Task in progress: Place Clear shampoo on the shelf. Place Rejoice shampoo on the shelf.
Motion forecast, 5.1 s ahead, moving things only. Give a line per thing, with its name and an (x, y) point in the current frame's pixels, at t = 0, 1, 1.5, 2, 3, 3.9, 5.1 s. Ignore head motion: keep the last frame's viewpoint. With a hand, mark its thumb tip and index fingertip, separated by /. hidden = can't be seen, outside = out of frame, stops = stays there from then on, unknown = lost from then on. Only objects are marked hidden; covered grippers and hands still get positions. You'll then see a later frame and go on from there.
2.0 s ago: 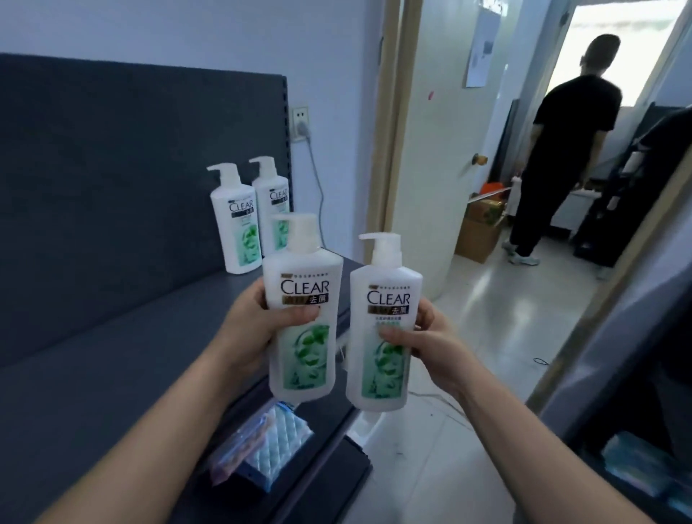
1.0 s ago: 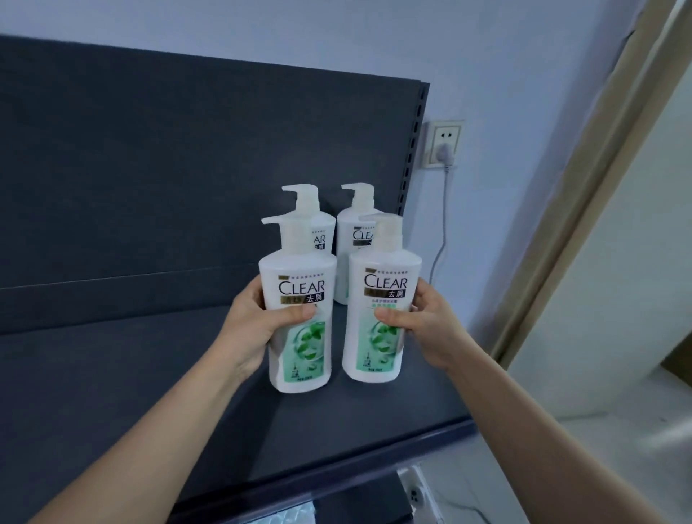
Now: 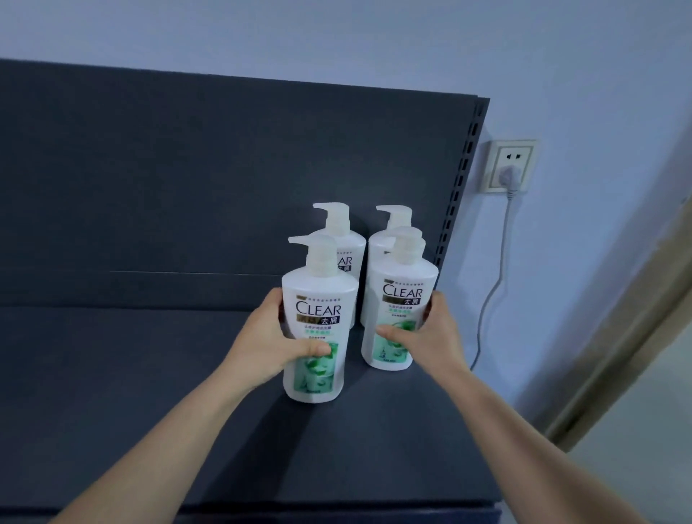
white Clear shampoo pump bottle: (317, 330) (339, 301) (333, 296) stops
white Clear shampoo pump bottle: (398, 307) (404, 300) (387, 291) stops
left hand: (332, 350)/(309, 297) (347, 316)/(332, 291) (348, 364)/(328, 360) (454, 466)/(455, 419) unknown
right hand: (376, 330)/(411, 303) (380, 325)/(409, 298) (409, 376)/(436, 335) outside/(588, 522) unknown

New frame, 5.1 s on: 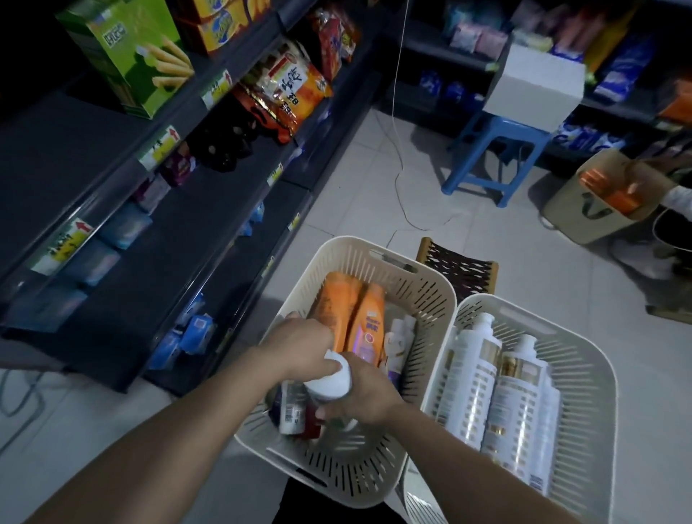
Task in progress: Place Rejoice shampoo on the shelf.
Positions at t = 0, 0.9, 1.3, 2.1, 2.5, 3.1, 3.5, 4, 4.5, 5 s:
white Clear shampoo pump bottle: (330, 380) (396, 334) (393, 336) (175, 480) outside hidden hidden hidden hidden hidden
orange Rejoice shampoo bottle: (332, 308) (327, 326) (330, 342) outside hidden hidden hidden hidden hidden hidden
left hand: (340, 361)/(322, 357) (352, 337)/(324, 311) (342, 316)/(343, 323) outside unknown
right hand: (315, 419)/(327, 367) (380, 319)/(410, 307) (383, 312)/(404, 298) (103, 509)/(146, 414) unknown

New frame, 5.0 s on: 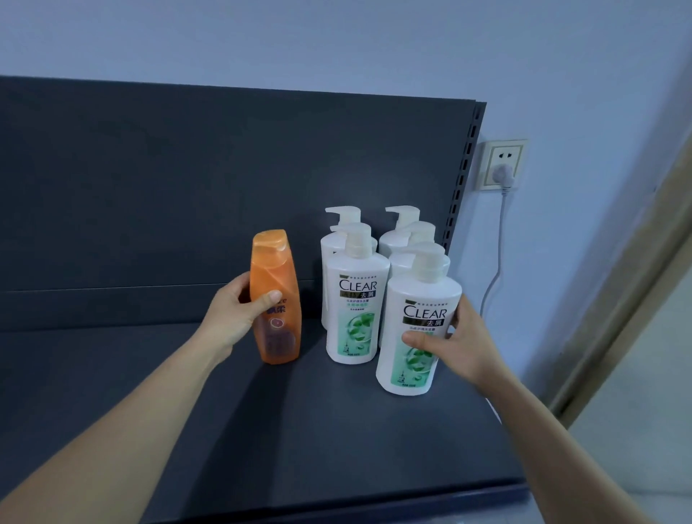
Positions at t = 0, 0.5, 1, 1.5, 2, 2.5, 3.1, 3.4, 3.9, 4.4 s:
orange Rejoice shampoo bottle: (276, 297) (282, 276) stops
left hand: (279, 290)/(272, 273) (286, 268)/(274, 251) (287, 264)/(273, 255) (281, 290)/(260, 265) (287, 362)/(284, 329) outside/(426, 487) unknown
right hand: (405, 340)/(425, 296) (407, 342)/(429, 304) (408, 340)/(428, 301) (409, 342)/(430, 302) (436, 414)/(477, 376) outside unknown

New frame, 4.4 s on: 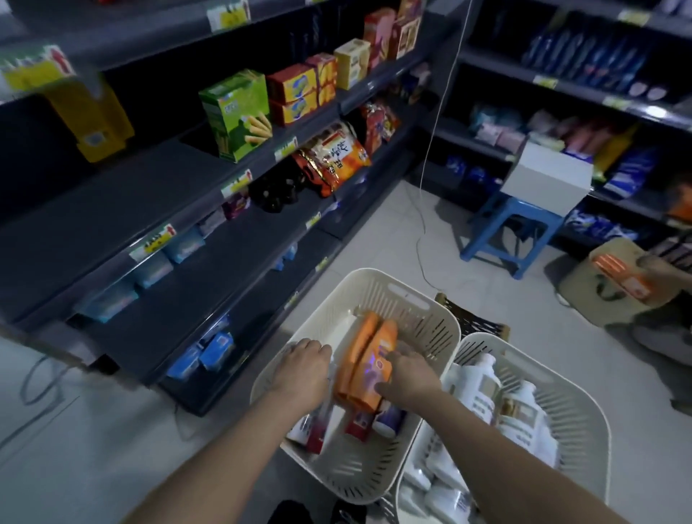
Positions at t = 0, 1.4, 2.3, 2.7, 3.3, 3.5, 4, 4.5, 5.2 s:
orange Rejoice shampoo bottle: (356, 354) (354, 357) (309, 378) (102, 513) hidden hidden hidden hidden hidden
orange Rejoice shampoo bottle: (374, 365) (376, 365) (365, 355) (224, 398) hidden hidden hidden hidden hidden
left hand: (325, 372)/(328, 352) (360, 321)/(370, 341) (293, 338)/(303, 340) (55, 494)/(64, 484) unknown
right hand: (376, 379)/(389, 353) (366, 347)/(382, 335) (350, 338)/(363, 305) (190, 397)/(214, 345) unknown

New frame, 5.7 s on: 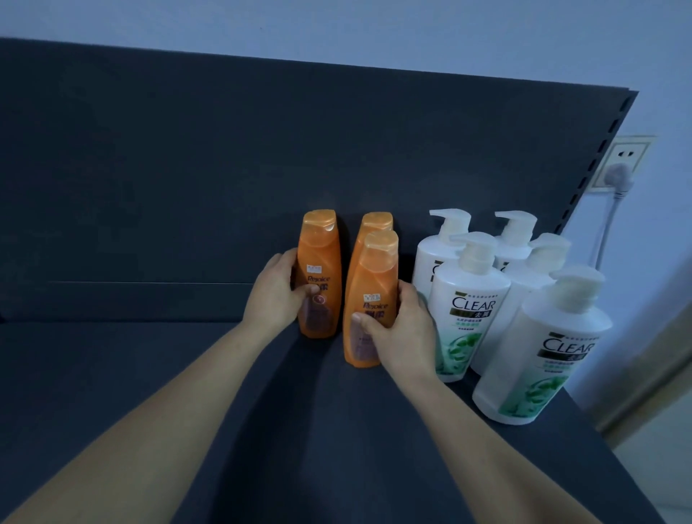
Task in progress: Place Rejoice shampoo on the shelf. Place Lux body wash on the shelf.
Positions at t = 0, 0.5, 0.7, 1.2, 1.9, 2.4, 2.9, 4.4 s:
left hand: (316, 283)/(308, 255) (317, 292)/(306, 261) (305, 312)/(293, 286) (325, 402)/(322, 363) outside unknown
right hand: (356, 313)/(392, 282) (358, 311)/(398, 275) (365, 338)/(397, 299) (406, 459)/(447, 412) unknown

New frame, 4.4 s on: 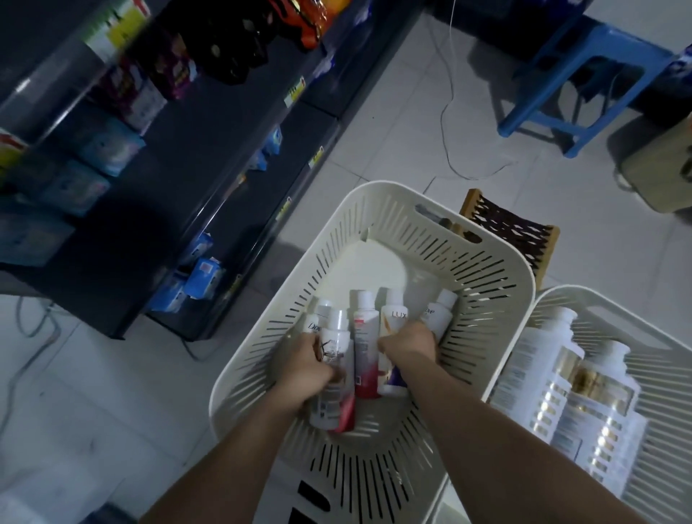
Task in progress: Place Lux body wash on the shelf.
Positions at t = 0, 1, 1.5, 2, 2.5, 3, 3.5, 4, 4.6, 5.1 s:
white and purple Lux bottle: (314, 340) (284, 507) outside hidden hidden hidden hidden hidden hidden hidden
white and purple Lux bottle: (394, 341) (365, 430) outside hidden hidden hidden hidden hidden hidden hidden
left hand: (347, 376)/(338, 350) (278, 488)/(317, 459) unknown
right hand: (378, 342)/(395, 341) (349, 389)/(343, 386) outside unknown

